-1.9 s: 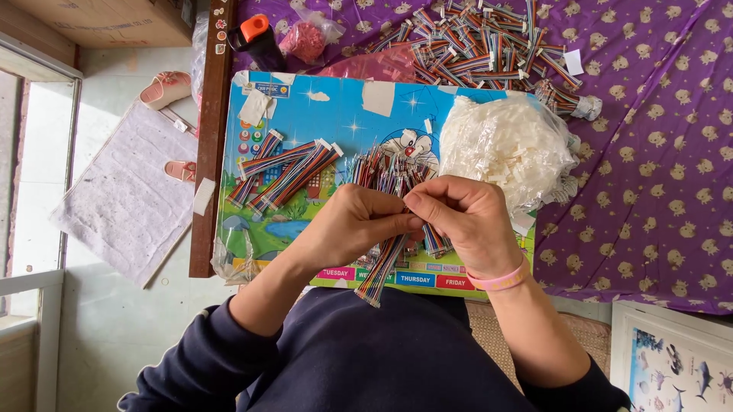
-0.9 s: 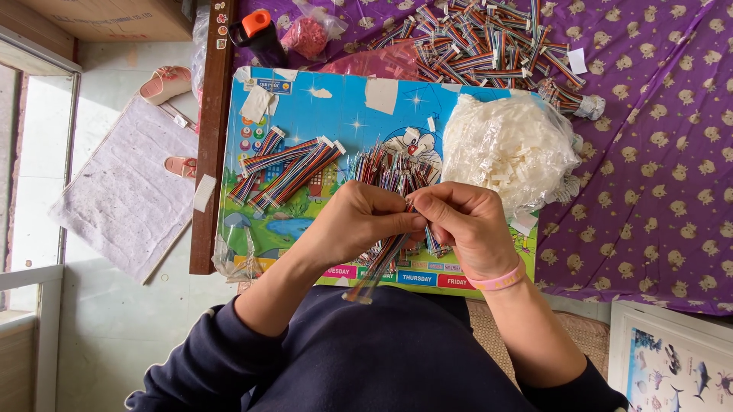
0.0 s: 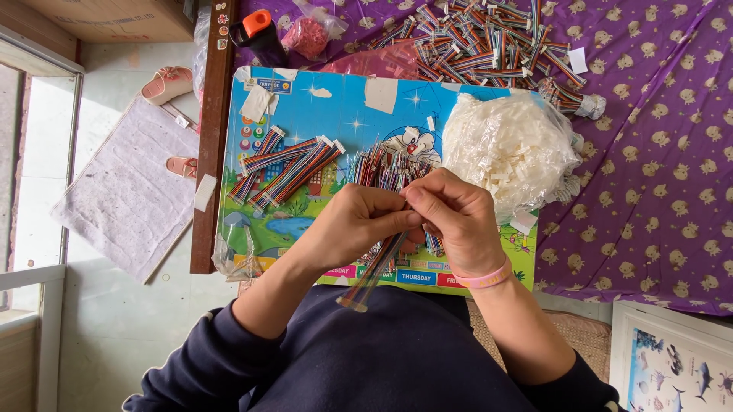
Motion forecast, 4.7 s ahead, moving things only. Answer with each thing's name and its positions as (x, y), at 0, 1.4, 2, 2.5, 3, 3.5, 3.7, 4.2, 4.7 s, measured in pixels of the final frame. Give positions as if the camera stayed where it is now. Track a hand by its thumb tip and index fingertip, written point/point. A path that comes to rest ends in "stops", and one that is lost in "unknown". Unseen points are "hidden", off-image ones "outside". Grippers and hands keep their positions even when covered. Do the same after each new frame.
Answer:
multicolored ribbon cable: (378, 263) (353, 236) (350, 242) (346, 246) (347, 247) (345, 246) (344, 250) stops
small white connector housing: hidden (415, 202) (409, 222) (409, 231) (409, 234) (406, 229) (406, 231) stops
left hand: (424, 218)/(419, 238) (395, 212)/(399, 226) (398, 231)/(402, 240) (393, 243)/(398, 244) (394, 245)/(399, 247) (393, 239)/(396, 245) (393, 238)/(393, 247) (393, 245)/(394, 252) (388, 244)/(388, 254)
right hand: (412, 189)/(403, 190) (423, 210)/(415, 185) (409, 232)/(403, 214) (419, 235)/(409, 221) (418, 239)/(407, 225) (415, 233)/(408, 221) (411, 235)/(404, 224) (411, 239)/(405, 233) (407, 240)/(401, 231)

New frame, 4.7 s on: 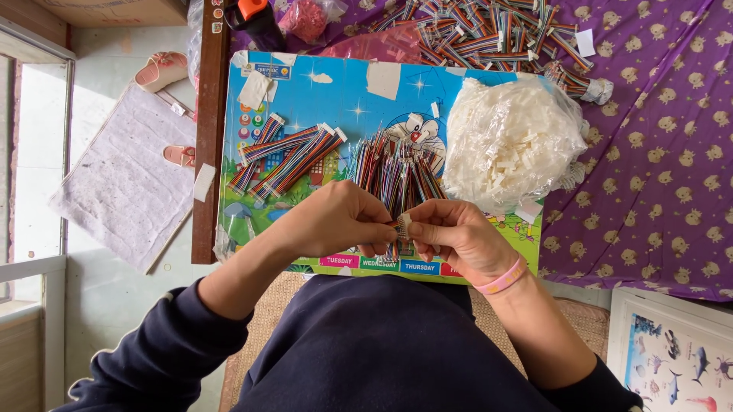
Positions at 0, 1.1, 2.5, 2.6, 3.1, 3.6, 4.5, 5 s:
multicolored ribbon cable: (344, 243) (350, 245) (343, 262) (348, 252) (345, 249) (342, 267) (364, 231) (357, 239)
small white connector housing: (405, 223) (406, 222) (409, 225) (411, 222) (410, 217) (414, 224) (421, 207) (412, 213)
left hand: (391, 234)/(391, 244) (393, 228)/(394, 248) (395, 215)/(381, 231) (397, 210)/(378, 229) (391, 208)/(388, 228) (397, 219)/(391, 237) (394, 206)/(387, 212) (396, 207)/(383, 217)
right hand: (410, 229)/(404, 220) (403, 229)/(402, 223) (413, 231)/(410, 227) (413, 231)/(410, 227) (415, 224)/(410, 218) (420, 229)/(413, 225) (424, 212)/(419, 207) (414, 220)/(410, 215)

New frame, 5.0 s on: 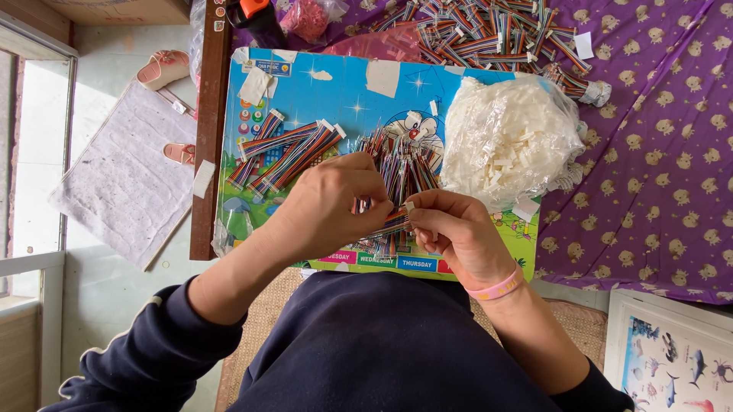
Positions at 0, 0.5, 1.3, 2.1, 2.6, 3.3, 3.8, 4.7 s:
multicolored ribbon cable: (355, 232) (354, 228) (349, 224) (345, 211) (345, 211) (348, 203) (349, 205) (283, 154)
left hand: (394, 200)/(381, 210) (390, 206)/(378, 212) (388, 201)/(382, 216) (389, 210)/(380, 215) (388, 207)/(382, 216) (392, 200)/(389, 209) (394, 205)/(388, 212) (352, 212)/(340, 214)
right hand: (413, 215)/(408, 210) (411, 212)/(407, 210) (407, 215)/(402, 211) (406, 221)/(403, 216) (403, 219)/(402, 216) (407, 207)/(406, 201) (410, 204)/(407, 199) (418, 194)/(409, 191)

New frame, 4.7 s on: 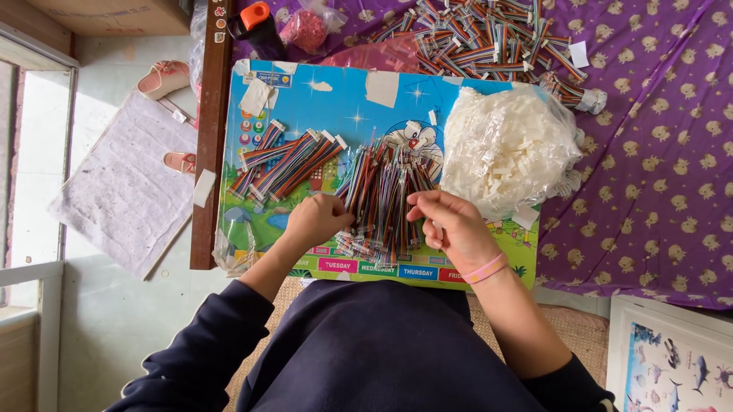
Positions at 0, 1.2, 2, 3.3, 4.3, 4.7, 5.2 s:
multicolored ribbon cable: hidden hidden (381, 204) (409, 166) (404, 242) stops
left hand: (353, 220)/(342, 222) (367, 216)/(355, 224) (399, 216)/(413, 213) (425, 220)/(429, 233) (445, 209)/(435, 223) (454, 211)/(443, 229) (449, 204)/(439, 224)
right hand: (420, 201)/(410, 199) (385, 238)/(383, 238) (408, 244)/(422, 258) (409, 243)/(414, 274) (441, 180)/(428, 192) (439, 181)/(427, 188) (442, 177)/(429, 182)

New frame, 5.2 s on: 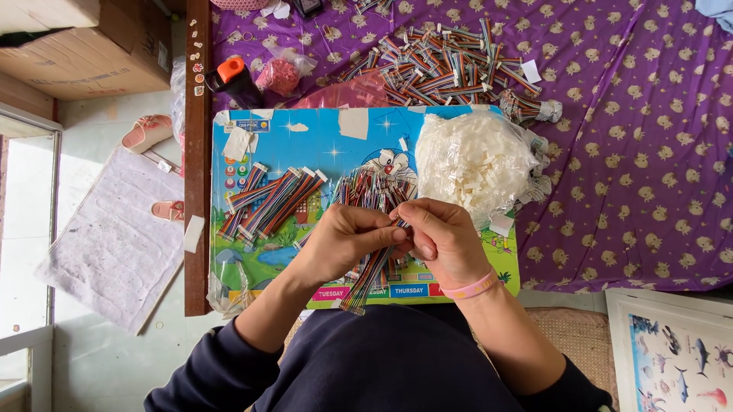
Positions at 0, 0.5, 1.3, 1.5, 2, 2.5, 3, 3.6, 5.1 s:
multicolored ribbon cable: (373, 269) (369, 267) (347, 253) (352, 264) (351, 266) (349, 263) (337, 273) (335, 269) (331, 267)
small white connector housing: hidden hidden (409, 232) (407, 226) (409, 225) (403, 235) (396, 246) (398, 250) (395, 253)
left hand: (410, 232)/(403, 252) (407, 230)/(402, 249) (381, 224)/(382, 234) (394, 241)/(393, 251) (393, 249)/(392, 257) (395, 245)/(395, 252) (387, 261)/(388, 268) stops
right hand: (406, 207)/(394, 212) (408, 204)/(389, 209) (412, 235)/(399, 199) (414, 229)/(399, 211) (408, 234)/(397, 218) (404, 240)/(393, 233) (403, 248)/(391, 238) (406, 254)/(398, 237) (397, 259)/(393, 253)

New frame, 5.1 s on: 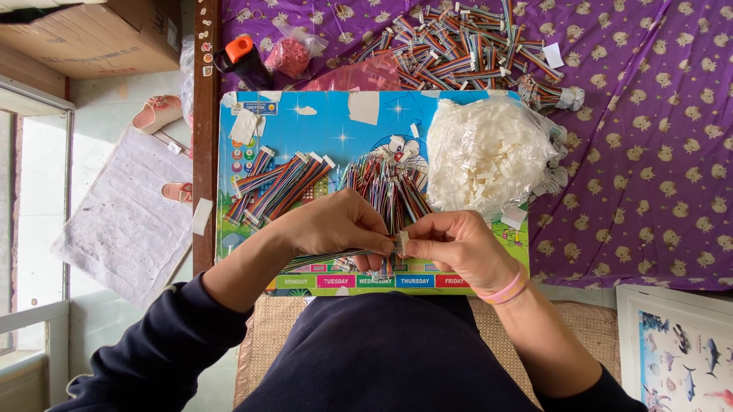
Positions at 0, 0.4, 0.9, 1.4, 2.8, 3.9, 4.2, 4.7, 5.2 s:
multicolored ribbon cable: (338, 254) (338, 251) (337, 245) (341, 239) (344, 255) (347, 247) stops
small white connector housing: (403, 243) (397, 240) (398, 231) (401, 223) (403, 231) (408, 230) stops
left hand: (392, 250)/(391, 256) (391, 249)/(388, 259) (386, 239)/(377, 260) (388, 229)/(377, 247) (383, 216)/(377, 233) (391, 231)/(385, 247) (392, 227)/(384, 244) (392, 216)/(392, 224) (390, 220)/(388, 229)
right hand: (406, 248)/(401, 242) (396, 244)/(391, 241) (396, 240)/(396, 235) (403, 230)/(401, 225) (406, 238)/(402, 231) (410, 237)/(405, 230) stops

